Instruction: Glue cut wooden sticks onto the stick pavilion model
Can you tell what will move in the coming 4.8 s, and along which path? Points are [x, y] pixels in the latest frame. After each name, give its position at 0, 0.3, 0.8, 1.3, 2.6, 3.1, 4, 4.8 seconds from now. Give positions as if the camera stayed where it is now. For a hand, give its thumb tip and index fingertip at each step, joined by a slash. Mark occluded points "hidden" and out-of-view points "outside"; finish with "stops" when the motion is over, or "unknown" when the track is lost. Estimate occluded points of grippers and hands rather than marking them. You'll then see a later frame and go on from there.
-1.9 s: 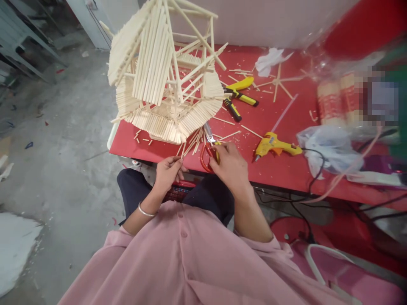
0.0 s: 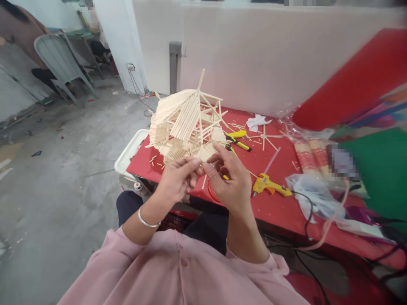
short wooden stick: [201, 152] [201, 136] [200, 135] [200, 134] [198, 132] [198, 131] [197, 141] [164, 173]
left hand: [204, 160]/[199, 166] [202, 138]/[196, 148] [203, 135]/[199, 146] [203, 135]/[198, 148] [199, 136]/[197, 146] [199, 135]/[198, 146] [197, 145]/[195, 155] [164, 176]/[160, 179]
right hand: [206, 166]/[208, 146] [208, 167]/[208, 153] [212, 171]/[209, 162] [214, 176]/[210, 167] [210, 181]/[206, 173] [211, 182]/[206, 174] [224, 179]/[221, 174] [203, 186]/[201, 183]

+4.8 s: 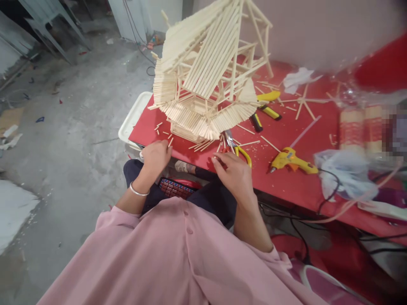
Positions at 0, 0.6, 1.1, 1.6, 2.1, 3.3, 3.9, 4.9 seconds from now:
left hand: [170, 147]/[166, 150] [169, 144]/[166, 144] [168, 144]/[165, 145] [169, 144]/[166, 141] [175, 146]/[174, 142] [197, 154]/[200, 151] [194, 147]/[194, 149] [237, 158]/[221, 160]
right hand: [214, 159]/[211, 155] [220, 155]/[217, 154] [228, 142]/[231, 139] [235, 144]/[236, 143] [241, 142]/[236, 143] [219, 141]/[213, 141] [215, 139]/[210, 140] [235, 143]/[225, 144]

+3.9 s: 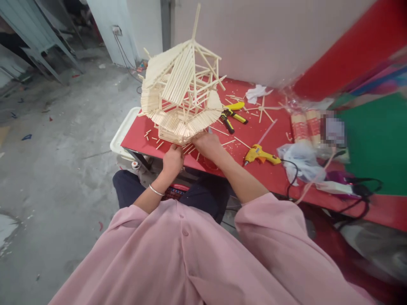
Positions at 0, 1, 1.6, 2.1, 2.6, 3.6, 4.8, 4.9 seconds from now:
short wooden stick: hidden [208, 138] [194, 97] [193, 98] hidden hidden hidden hidden
long wooden stick: hidden hidden hidden hidden hidden hidden [221, 102] [195, 115]
left hand: [181, 151]/[182, 153] [209, 149]/[200, 154] [200, 110]/[197, 115] [203, 104]/[198, 114] [219, 147]/[213, 150] [235, 125]/[233, 129] [218, 129]/[217, 141] [201, 125]/[198, 137]
right hand: [198, 142]/[194, 144] [207, 138]/[202, 142] [194, 90]/[193, 91] [201, 87]/[198, 89] [208, 141]/[207, 140] unknown

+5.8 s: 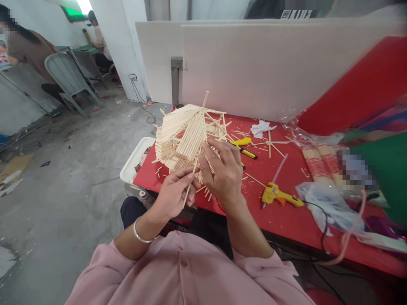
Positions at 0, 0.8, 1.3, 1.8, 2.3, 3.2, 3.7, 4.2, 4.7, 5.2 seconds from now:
long wooden stick: [191, 180] [191, 180] [190, 178] [189, 177] [189, 177] [200, 168] [244, 187] [249, 169] [245, 171] [256, 184]
yellow and black pliers: [247, 152] [247, 152] [247, 152] [247, 152] [247, 152] [247, 152] [247, 152] [244, 147] [291, 210] [272, 211]
left hand: [198, 172]/[197, 171] [200, 166]/[197, 164] [201, 162]/[197, 164] [200, 162]/[199, 164] [199, 162]/[199, 164] [206, 173]/[202, 176] [241, 197]/[235, 200] [251, 176]/[241, 181] [248, 178]/[241, 181] [244, 191]/[245, 199]
right hand: [203, 159]/[200, 143] [202, 157]/[200, 143] [204, 159]/[200, 142] [206, 160]/[199, 141] [205, 160]/[200, 142] [229, 175]/[227, 160] [234, 175]/[237, 172] [237, 155]/[241, 152] [279, 238]/[253, 215] [263, 232]/[245, 197]

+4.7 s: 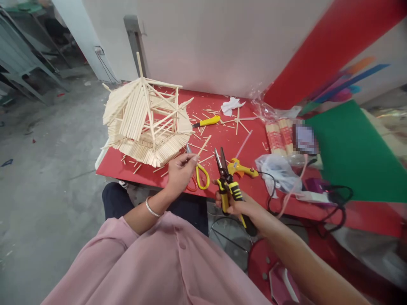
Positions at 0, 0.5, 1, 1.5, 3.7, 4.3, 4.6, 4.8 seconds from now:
long wooden stick: [201, 150] [208, 161] [209, 164] [205, 160] [156, 136] [157, 131] stops
yellow and black pliers: [227, 182] [212, 184] [211, 187] [211, 187] [194, 149] stops
yellow hot glue gun: [240, 169] [240, 169] [240, 169] [240, 169] hidden [253, 158] [228, 129] [215, 112]
left hand: [202, 156]/[199, 160] [198, 169]/[200, 177] [199, 173]/[199, 184] [195, 169]/[199, 176] [153, 138]/[150, 146] [150, 135]/[149, 140] stops
right hand: [229, 207]/[213, 190] [217, 203]/[206, 175] [217, 205]/[208, 180] [216, 207]/[205, 185] unknown

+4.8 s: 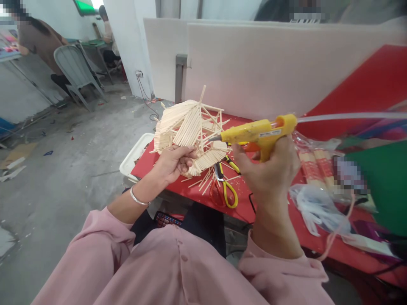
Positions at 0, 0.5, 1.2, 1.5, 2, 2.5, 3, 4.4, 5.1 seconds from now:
long wooden stick: [203, 143] [199, 148] [197, 147] [197, 146] [195, 146] [198, 151] [197, 148] [194, 138] [195, 140]
yellow hot glue gun: [259, 134] [244, 122] [244, 122] [246, 122] [243, 122] [237, 128] [240, 128] [242, 126] [248, 124]
left hand: [195, 148]/[194, 151] [196, 151]/[190, 156] [196, 150]/[190, 156] [196, 150]/[190, 156] [198, 151]/[189, 156] [197, 158]/[193, 158] [198, 156]/[191, 158] [190, 143]/[193, 148] [191, 145]/[194, 149]
right hand: [235, 145]/[257, 145] [237, 135]/[253, 122] [239, 136]/[252, 121] [240, 135]/[254, 122] [238, 136]/[252, 123] [235, 140]/[246, 127] [238, 142]/[249, 130] [234, 140]/[249, 130] [238, 137]/[254, 127]

